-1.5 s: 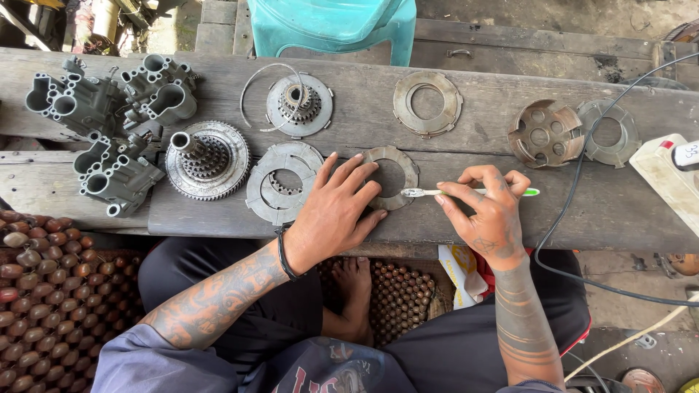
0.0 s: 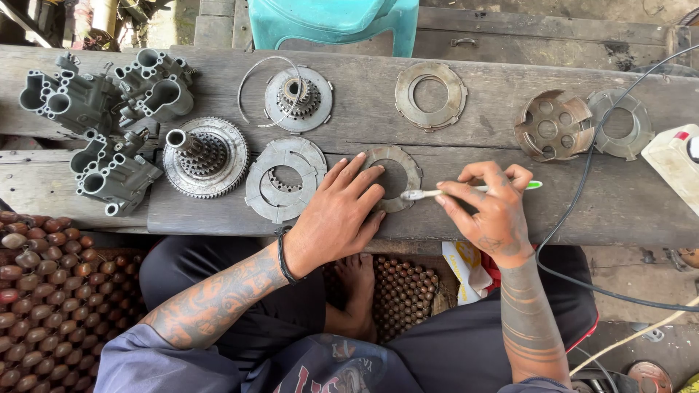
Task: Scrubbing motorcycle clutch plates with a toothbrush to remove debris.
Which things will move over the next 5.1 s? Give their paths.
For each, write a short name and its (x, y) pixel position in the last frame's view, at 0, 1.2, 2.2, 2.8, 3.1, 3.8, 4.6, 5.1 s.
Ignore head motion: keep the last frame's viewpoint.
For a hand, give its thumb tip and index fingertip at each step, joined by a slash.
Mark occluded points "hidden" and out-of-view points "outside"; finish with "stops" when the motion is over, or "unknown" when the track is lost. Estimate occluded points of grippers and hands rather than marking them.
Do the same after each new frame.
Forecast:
left hand: (383, 214)/(378, 196) (383, 215)/(379, 196) (384, 215)/(380, 196) (384, 216)/(381, 196) (383, 217)/(381, 196) (362, 215)/(383, 197) (388, 224)/(381, 205) (390, 224)/(380, 205)
right hand: (440, 194)/(439, 187) (432, 204)/(432, 201) (433, 206)/(432, 202) (434, 201)/(432, 197) (434, 204)/(430, 200) (441, 195)/(439, 188) (439, 196)/(437, 190) (434, 202)/(434, 198)

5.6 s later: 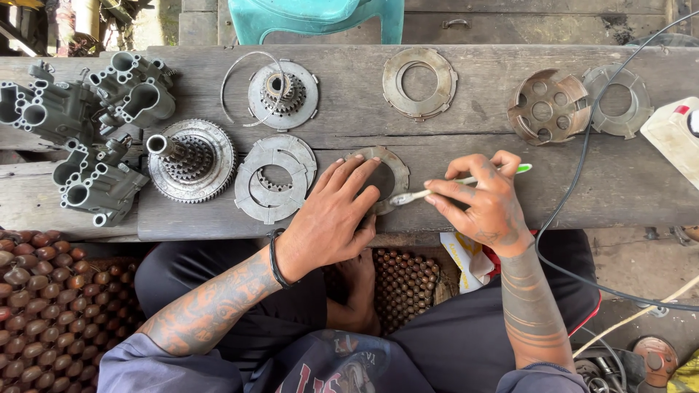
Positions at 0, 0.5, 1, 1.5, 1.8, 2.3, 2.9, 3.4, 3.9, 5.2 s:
left hand: (375, 219)/(369, 202) (358, 218)/(376, 200) (381, 223)/(375, 203) (363, 222)/(372, 204) (356, 210)/(378, 197) (361, 204)/(375, 199) (368, 218)/(373, 201) (353, 205)/(377, 198) (371, 215)/(373, 200) (365, 215)/(371, 203)
right hand: (428, 193)/(426, 188) (434, 183)/(432, 178) (432, 187)/(430, 183) (429, 191)/(428, 187) (432, 186)/(430, 182) (430, 186)/(430, 180) (431, 192)/(431, 188) (436, 182)/(434, 175) (429, 192)/(426, 187) (426, 195)/(426, 191)

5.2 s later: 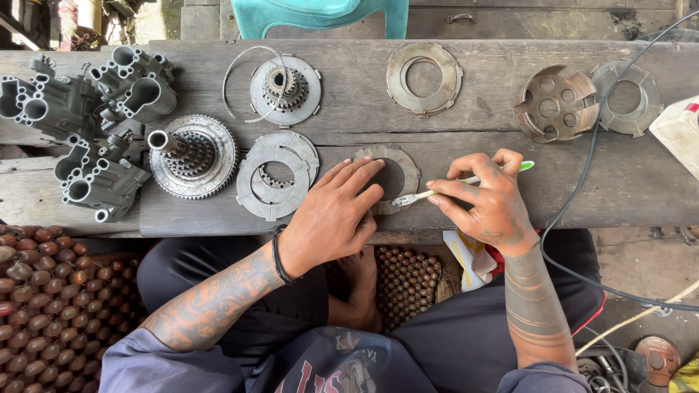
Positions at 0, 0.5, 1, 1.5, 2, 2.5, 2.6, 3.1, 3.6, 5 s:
brown ring-shaped clutch plate: (386, 179) (383, 182) (377, 176) (382, 174) (384, 175) (384, 175) (383, 175) (380, 177) (377, 178) (371, 179)
white and green toothbrush: (464, 183) (469, 178) (470, 176) (471, 178) (467, 180) (467, 179) (462, 183) (474, 172) (473, 173) (497, 157)
left hand: (368, 212)/(374, 200) (374, 220)/(374, 202) (359, 211)/(378, 196) (357, 199)/(376, 195) (361, 211)/(376, 195) (361, 214)/(375, 196) (361, 214)/(375, 196) (370, 214)/(375, 194) (388, 218)/(381, 162) (351, 165)/(376, 131)
right hand: (430, 193)/(430, 188) (434, 184)/(435, 179) (436, 181)/(435, 175) (436, 183)/(435, 178) (432, 190)/(431, 183) (433, 186)/(433, 179) (432, 191)/(431, 186) (440, 172)/(442, 166) (438, 173)/(441, 163) (466, 140)/(472, 134)

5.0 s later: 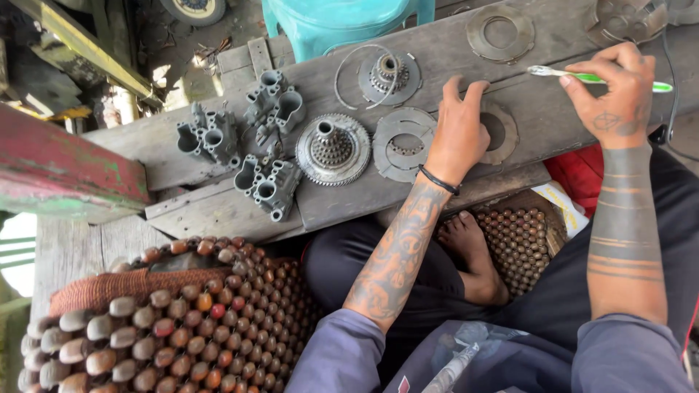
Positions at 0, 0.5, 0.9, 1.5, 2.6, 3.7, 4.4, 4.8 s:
brown ring-shaped clutch plate: (487, 132) (521, 138) (424, 140) (404, 155) (430, 158) (446, 188) (459, 193) (457, 196)
white and green toothbrush: (601, 80) (604, 94) (606, 76) (440, 157) (470, 139) (508, 200) (563, 178) (591, 184)
left hand: (463, 127)/(485, 87) (502, 152)/(534, 120) (398, 147)/(407, 122) (355, 159)/(384, 169) (395, 155)/(427, 107) (407, 179)/(449, 141) (422, 173)/(466, 147) (417, 178)/(464, 149)
right hand: (562, 77)/(568, 68) (585, 80)/(588, 77) (604, 73)/(604, 70) (422, 157)/(423, 146) (454, 145)/(448, 133) (478, 195)/(474, 185) (538, 166)/(543, 157) (601, 183)/(603, 171)

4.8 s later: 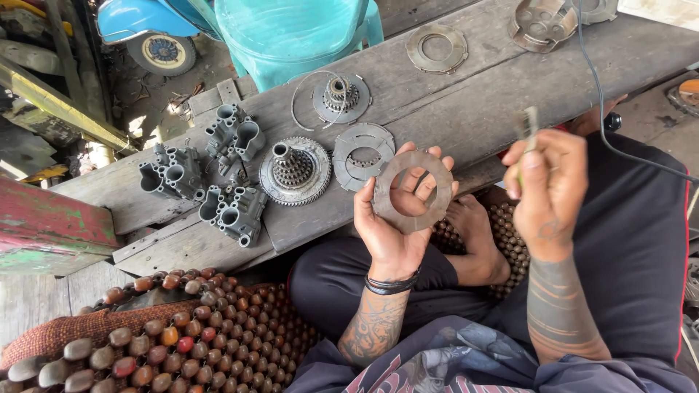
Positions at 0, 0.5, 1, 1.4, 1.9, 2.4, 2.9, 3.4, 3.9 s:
brown ring-shaped clutch plate: (413, 191) (407, 188) (401, 189) (384, 188) (385, 190) (403, 188) (414, 186) stops
white and green toothbrush: (528, 158) (470, 180) (437, 193) (417, 209) (423, 223) (462, 190) (443, 191) (457, 189) (435, 208)
left hand: (372, 180)/(411, 147) (366, 180)/(403, 141) (361, 185)/(395, 143) (341, 187)/(370, 144) (348, 192)/(375, 144) (362, 189)/(400, 141) (376, 182)/(413, 142) (384, 179)/(420, 147) (377, 184)/(412, 149)
right hand: (533, 155)/(535, 145) (461, 182)/(449, 153) (440, 198)/(422, 167) (426, 207)/(400, 173) (428, 231)/(397, 206) (466, 203)/(449, 181) (456, 205)/(440, 184) (473, 205)/(463, 182) (451, 221)/(436, 200)

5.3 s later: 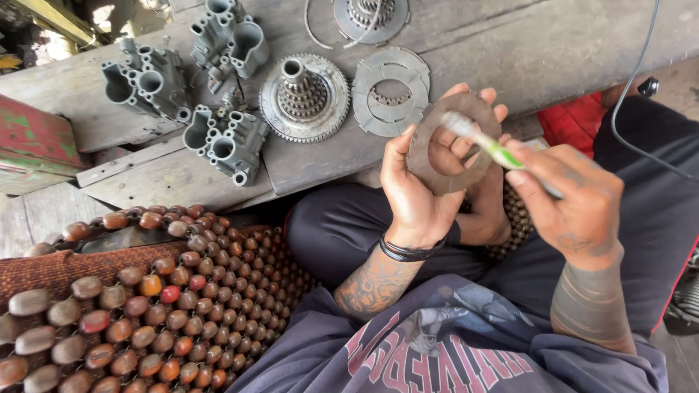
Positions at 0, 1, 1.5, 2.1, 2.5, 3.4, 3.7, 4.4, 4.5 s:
white and green toothbrush: (502, 156) (510, 149) (485, 171) (481, 175) (491, 170) (483, 175) (487, 173) (510, 144) (510, 148)
right hand: (516, 166)/(513, 145) (519, 160)/(521, 140) (502, 186)/(493, 161) (503, 192)/(492, 164) (509, 186)/(508, 171) (512, 190)/(507, 170) (511, 190)/(507, 168) (525, 161)/(529, 141) (526, 166)/(530, 145)

